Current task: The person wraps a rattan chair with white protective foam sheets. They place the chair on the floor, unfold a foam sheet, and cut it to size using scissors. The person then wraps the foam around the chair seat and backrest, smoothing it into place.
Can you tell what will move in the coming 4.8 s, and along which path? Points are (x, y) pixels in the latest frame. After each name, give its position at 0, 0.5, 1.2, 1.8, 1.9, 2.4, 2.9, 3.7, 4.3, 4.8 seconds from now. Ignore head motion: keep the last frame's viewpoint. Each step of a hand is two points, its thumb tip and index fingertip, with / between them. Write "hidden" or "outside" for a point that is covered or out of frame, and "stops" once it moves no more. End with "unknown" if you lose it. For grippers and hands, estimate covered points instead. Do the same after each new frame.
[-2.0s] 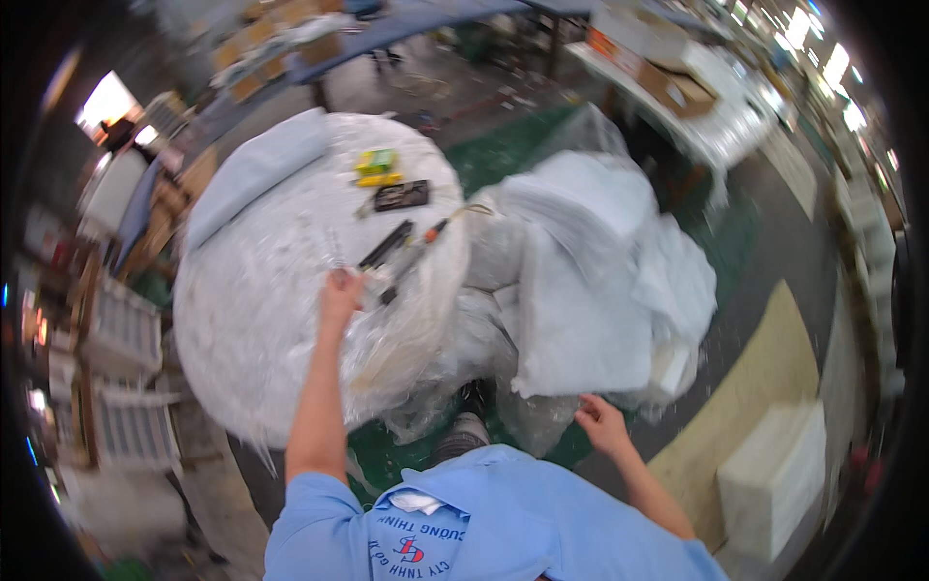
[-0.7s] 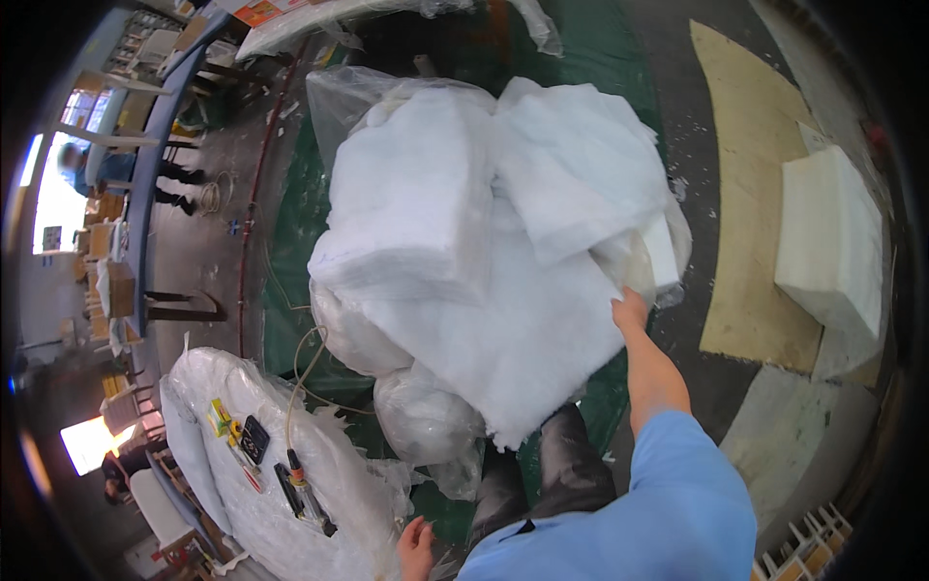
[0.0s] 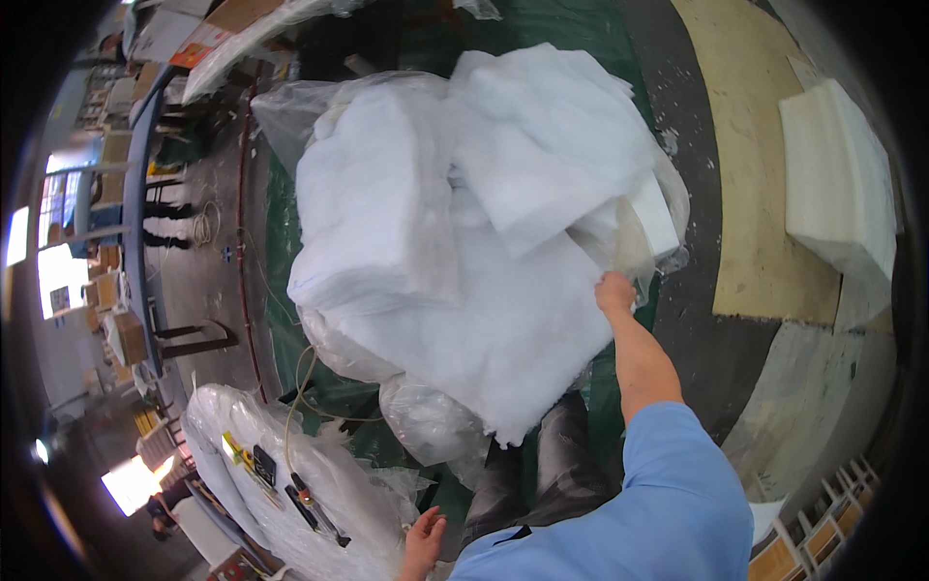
white foam batting sheet: (508, 337) (494, 335) (320, 436) (366, 437) (399, 442) (384, 460) (414, 439) (412, 415) (452, 388) (508, 407)
left hand: (446, 518)/(440, 505) (519, 343)/(507, 339) (240, 478)/(243, 457) (430, 518)/(411, 484) (459, 526)/(446, 492) (320, 461)/(318, 438) (269, 427)/(261, 414) (417, 431)/(432, 418) (315, 392)/(334, 374) (239, 433)/(248, 408)
right hand: (596, 289)/(599, 287) (522, 362)/(525, 353) (490, 367)/(491, 349) (385, 465)/(405, 404) (424, 448)/(436, 400) (378, 503)/(350, 463) (482, 473)/(476, 430) (416, 461)/(419, 439) (563, 377)/(557, 368) (773, 329)/(760, 311)

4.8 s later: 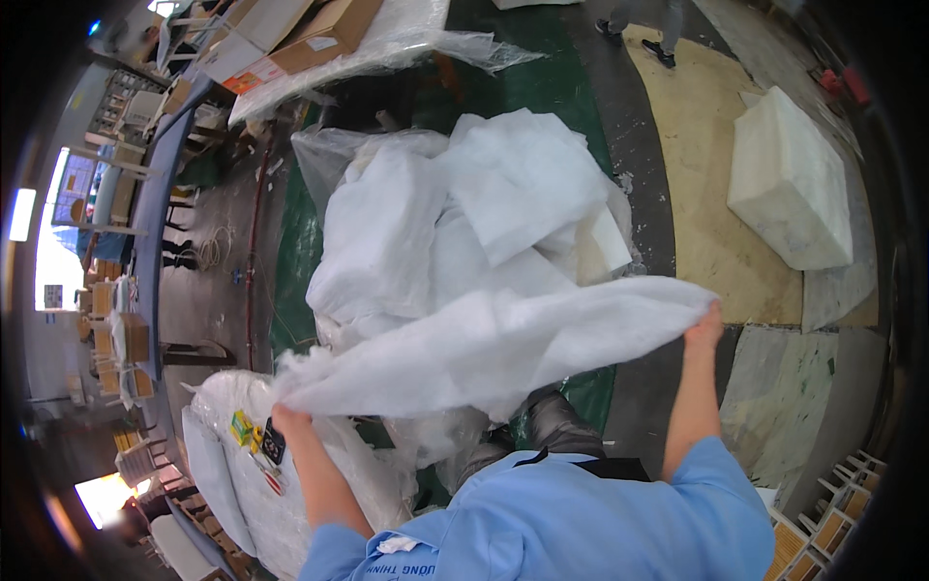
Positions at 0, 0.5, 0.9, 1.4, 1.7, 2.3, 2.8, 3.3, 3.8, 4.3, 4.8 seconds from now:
white foam batting sheet: (501, 346) (689, 332) (694, 300) (705, 369) (698, 408) (702, 518) (643, 450) (525, 390) (529, 397) (664, 445) (642, 402)
white foam batting offcut: hidden (396, 351) (465, 293) (438, 273) (435, 267) (441, 294) stops
small white foam scrap: hidden hidden hidden hidden hidden hidden hidden (426, 344) (380, 328) (385, 381) hidden
left hand: (270, 386)/(280, 367) (270, 289)/(281, 287) (346, 242)/(346, 244) (342, 212)/(320, 185) (435, 322)/(441, 299) (527, 424)/(564, 394) (490, 337)/(511, 324) (436, 346)/(450, 340) (376, 312)/(379, 317) (391, 379)/(389, 383) (448, 423)/(446, 420)
right hand: (716, 287)/(704, 277) (812, 360)/(806, 362) (771, 342)/(768, 337) (767, 414)/(765, 416) (747, 420)/(746, 415) (752, 574)/(764, 553) (678, 548)/(682, 535) (535, 413)/(585, 374) (547, 376)/(552, 380) (703, 432)/(710, 435) (660, 397)/(654, 395)

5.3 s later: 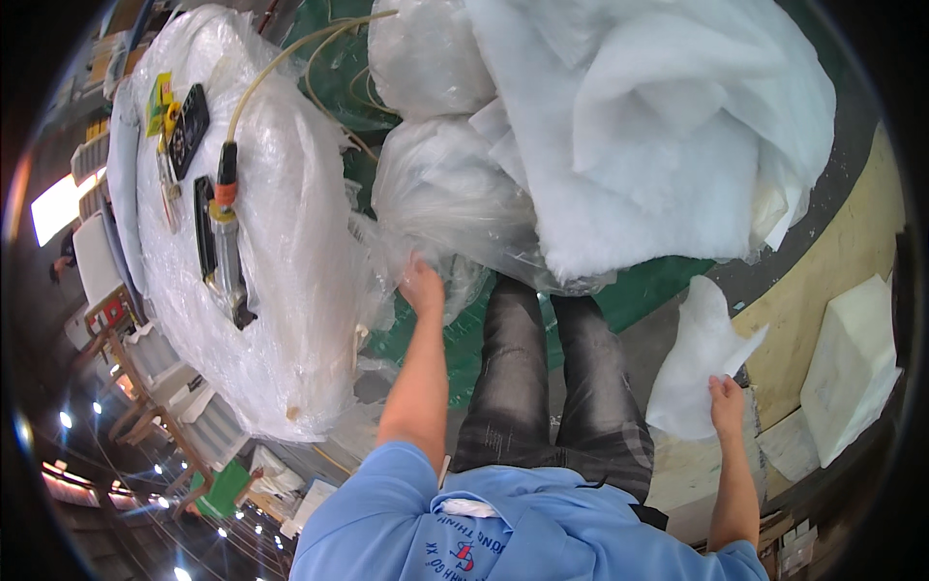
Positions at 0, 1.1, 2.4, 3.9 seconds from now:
white foam batting sheet: (700, 363) (631, 428) (642, 358) (690, 539)
clear plastic bag of scraps: (447, 203) (451, 264) (440, 235) (562, 393)
left hand: (418, 259)/(413, 251) (418, 311)/(415, 304) (422, 237)/(423, 226) (657, 441)/(711, 412)
right hand: (712, 376)/(709, 379) (663, 420)/(660, 423) (662, 379)/(657, 381) (685, 562)/(691, 560)

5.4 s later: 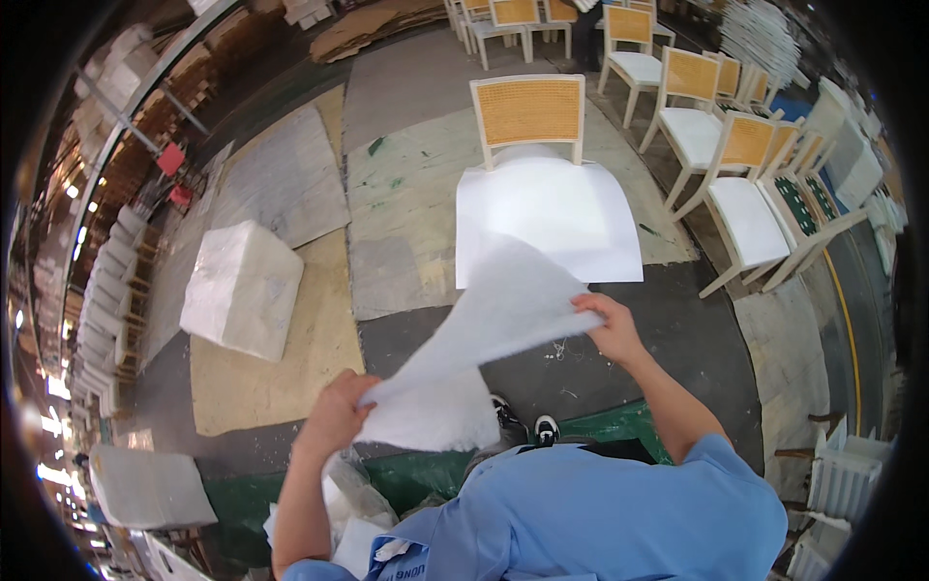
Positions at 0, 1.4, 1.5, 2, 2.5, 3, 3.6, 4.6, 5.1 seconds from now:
white foam batting sheet: (472, 341) (552, 185) (548, 189) (543, 199) (535, 216) (544, 203) (545, 240) (534, 230) (540, 225)
left hand: (370, 410)/(377, 384) (464, 135)/(457, 131) (467, 145)/(460, 143) (445, 179)/(432, 166) (473, 227)/(464, 236) (459, 209)/(459, 209) (474, 254)/(473, 257) (504, 196)/(506, 186) (496, 174)/(496, 170)
right hand: (587, 323)/(579, 309) (604, 139)/(609, 137) (600, 146)/(604, 146) (604, 161)/(612, 152) (613, 229)/(627, 234) (624, 202)/(627, 206) (627, 249)/(631, 254) (575, 181)/(573, 175) (569, 169)/(569, 164)

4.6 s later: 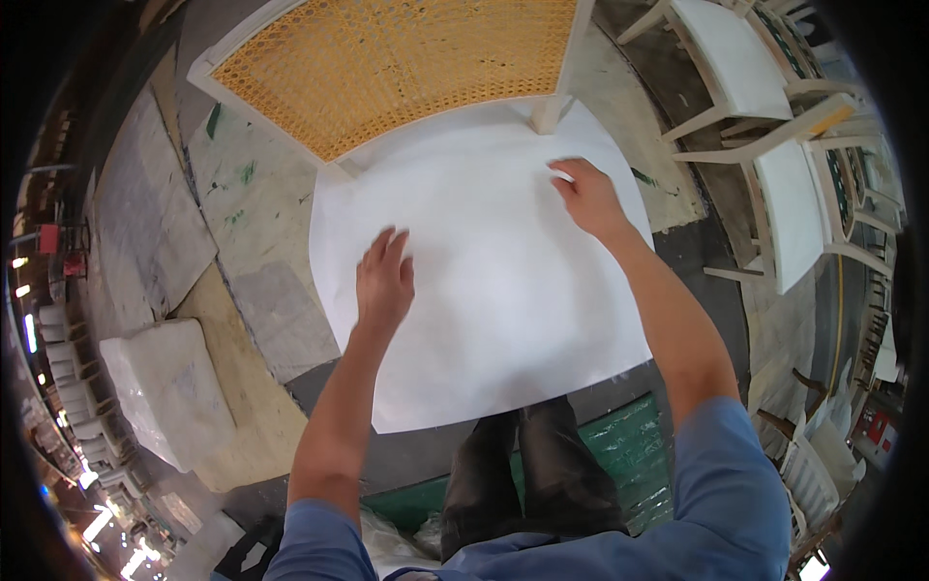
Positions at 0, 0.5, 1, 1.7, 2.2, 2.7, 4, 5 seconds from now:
white foam batting sheet: (479, 276) (489, 271) (478, 253) (494, 261) (494, 261) (491, 261) (486, 250) (493, 233)
left hand: (405, 260)/(404, 231) (376, 200)/(375, 188) (367, 176)/(365, 166) (449, 191)/(435, 159) (486, 368)/(491, 330) (501, 407)/(503, 388) (399, 167)/(389, 164) (437, 260)/(427, 228)
right hand: (556, 180)/(551, 163) (542, 150)/(539, 137) (498, 129)/(497, 121) (487, 182)/(479, 150) (604, 345)/(604, 351) (565, 369)/(567, 378) (523, 124)/(529, 126) (539, 222)/(543, 189)

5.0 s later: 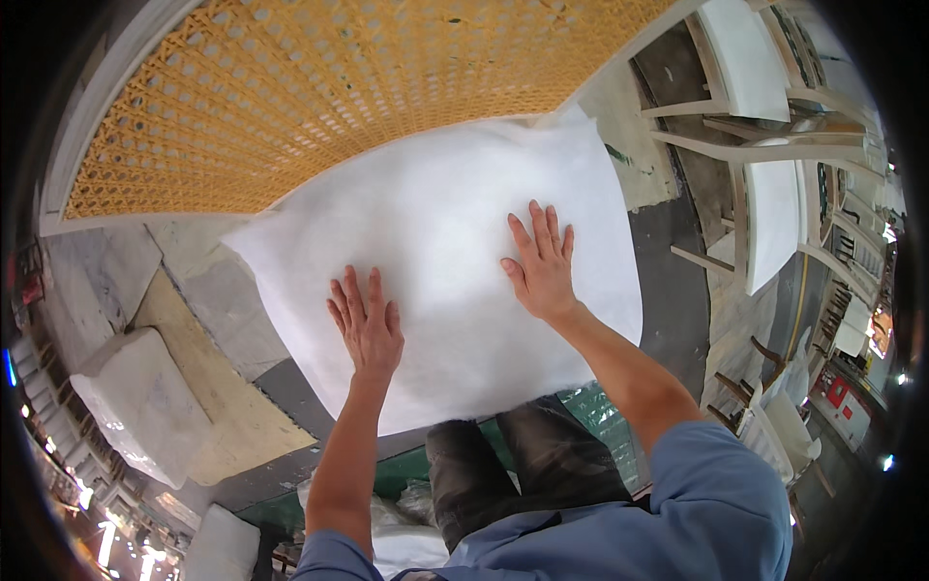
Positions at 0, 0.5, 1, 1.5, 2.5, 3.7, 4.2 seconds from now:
white foam batting sheet: (450, 269) (430, 275) (436, 277) (461, 284) (475, 271) (468, 276) (470, 276)
left hand: (390, 298)/(375, 265) (318, 306)/(316, 298) (324, 298)/(336, 292) (323, 311)/(309, 294) (515, 150)/(515, 153) (510, 157)/(509, 153) (508, 155)/(504, 157)
right hand: (502, 253)/(507, 215) (566, 234)/(581, 208) (580, 234)/(570, 234) (600, 196)/(622, 171) (524, 149)/(526, 149) (531, 143)/(529, 137) (521, 159)/(518, 143)

